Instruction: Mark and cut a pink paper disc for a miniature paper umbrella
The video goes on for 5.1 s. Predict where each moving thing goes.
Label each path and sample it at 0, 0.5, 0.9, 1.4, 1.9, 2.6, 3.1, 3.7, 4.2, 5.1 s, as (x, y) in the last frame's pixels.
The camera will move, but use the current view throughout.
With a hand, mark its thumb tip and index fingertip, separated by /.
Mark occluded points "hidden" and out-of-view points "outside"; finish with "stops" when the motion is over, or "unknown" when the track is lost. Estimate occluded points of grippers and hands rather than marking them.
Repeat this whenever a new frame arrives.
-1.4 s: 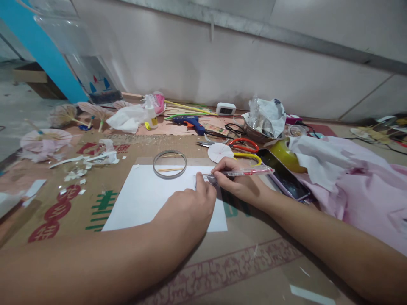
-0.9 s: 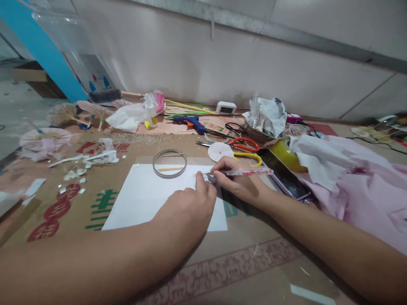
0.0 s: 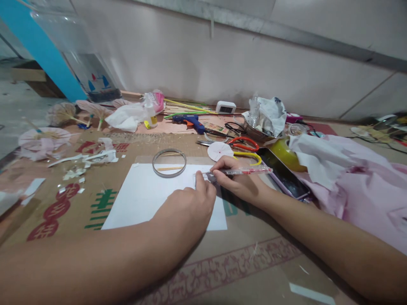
clear pen with red print: (241, 172) (241, 171) (240, 172) (260, 167) (254, 168) (250, 168) (252, 176) (237, 181) (244, 179) (238, 182)
short thin bamboo stick: (205, 173) (207, 172) (206, 168) (191, 133) hidden hidden hidden hidden hidden hidden
left hand: (197, 202)/(206, 184) (189, 184)/(193, 185) (189, 171)/(189, 176) (179, 153)/(176, 155) (161, 148)/(157, 153) (172, 162)/(165, 166) (183, 156)/(181, 157) (197, 175)/(187, 178) (199, 209)/(213, 189) (196, 200)/(209, 183)
right hand: (213, 172)/(212, 175) (215, 172)/(214, 174) (216, 171)/(214, 173) (230, 158)/(227, 162) (223, 162)/(221, 165) (221, 163)/(220, 165) (223, 162)/(216, 159) (216, 168)/(215, 173) (217, 164)/(211, 161) (212, 171)/(206, 169)

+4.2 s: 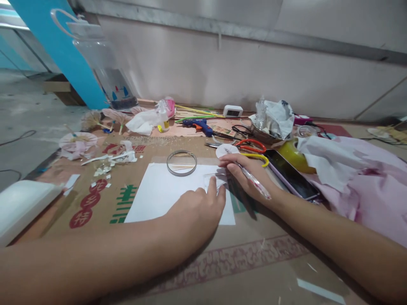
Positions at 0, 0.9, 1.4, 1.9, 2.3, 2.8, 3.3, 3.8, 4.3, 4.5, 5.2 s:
clear pen with red print: (251, 178) (245, 181) (242, 185) (244, 187) (243, 186) (244, 189) (242, 189) (243, 185) stops
left hand: (208, 205)/(221, 188) (206, 197)/(217, 182) (201, 198)/(215, 184) (207, 196)/(216, 184) (210, 197)/(215, 187) (209, 200)/(215, 186) (210, 198)/(216, 186) stops
right hand: (225, 163)/(219, 162) (220, 171)/(214, 169) (219, 174)/(213, 171) (221, 173)/(215, 170) (220, 175)/(214, 172) stops

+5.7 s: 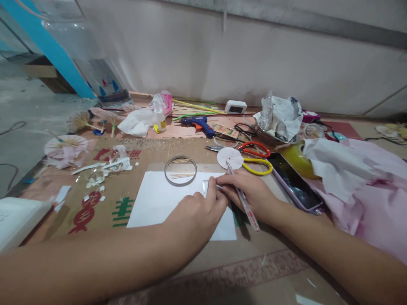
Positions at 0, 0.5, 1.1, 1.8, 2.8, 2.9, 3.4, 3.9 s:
clear pen with red print: (243, 198) (243, 198) (244, 199) (243, 198) (253, 195) (256, 195) (268, 173) (266, 174)
right hand: (222, 187)/(217, 186) (223, 187)/(217, 185) (224, 187)/(217, 185) (224, 186)/(217, 186) (228, 184)/(229, 179) (228, 182)/(230, 179) (241, 159)/(242, 160) (239, 162)/(240, 161)

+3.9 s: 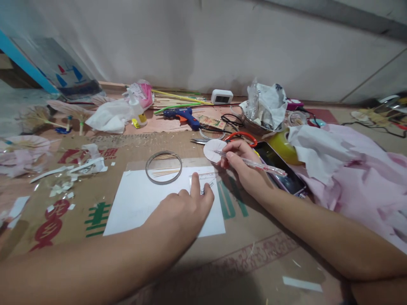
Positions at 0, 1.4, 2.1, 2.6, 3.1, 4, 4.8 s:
clear pen with red print: (252, 164) (241, 179) (239, 180) (239, 179) (244, 173) (252, 162) (248, 163)
short thin bamboo stick: (205, 174) (205, 174) (205, 174) (205, 174) (203, 170) (167, 141) hidden
left hand: (191, 204)/(204, 187) (193, 203)/(207, 184) (194, 204)/(207, 185) (195, 203)/(207, 185) (188, 183)/(191, 184) (155, 152)/(151, 156) (157, 165)/(160, 172)
right hand: (224, 154)/(226, 152) (211, 176)/(214, 178) (209, 176)/(213, 178) (209, 177)/(213, 178) (213, 170)/(216, 168) (223, 153)/(223, 152) (220, 158)/(220, 155)

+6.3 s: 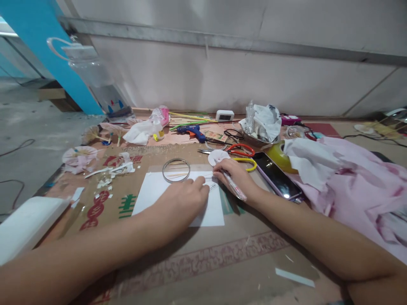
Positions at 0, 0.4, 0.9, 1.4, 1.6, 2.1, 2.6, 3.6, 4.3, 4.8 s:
clear pen with red print: (231, 181) (238, 181) (232, 186) (230, 190) stops
small clear triangle ruler: (209, 185) (207, 185) (204, 182) stops
short thin bamboo stick: (209, 177) (204, 174) (200, 175) (199, 176) (199, 176) hidden hidden hidden hidden hidden
left hand: (196, 194)/(201, 193) (206, 202)/(210, 190) (197, 200)/(205, 190) stops
right hand: (213, 172)/(213, 174) (215, 167)/(209, 165) (209, 177)/(204, 174) (208, 183)/(202, 178) stops

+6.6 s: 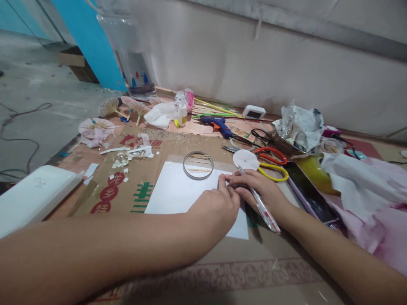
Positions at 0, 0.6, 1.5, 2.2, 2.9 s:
clear pen with red print: (259, 202) (260, 202) (269, 192) (273, 187) (281, 187)
left hand: (223, 203)/(227, 192) (221, 203)/(226, 192) (215, 203)/(226, 189) (213, 202)/(225, 190) (212, 204)/(225, 190)
right hand: (235, 189)/(228, 184) (234, 189)/(227, 183) (245, 171)/(241, 176) (248, 167)/(245, 172) (260, 165)/(251, 168)

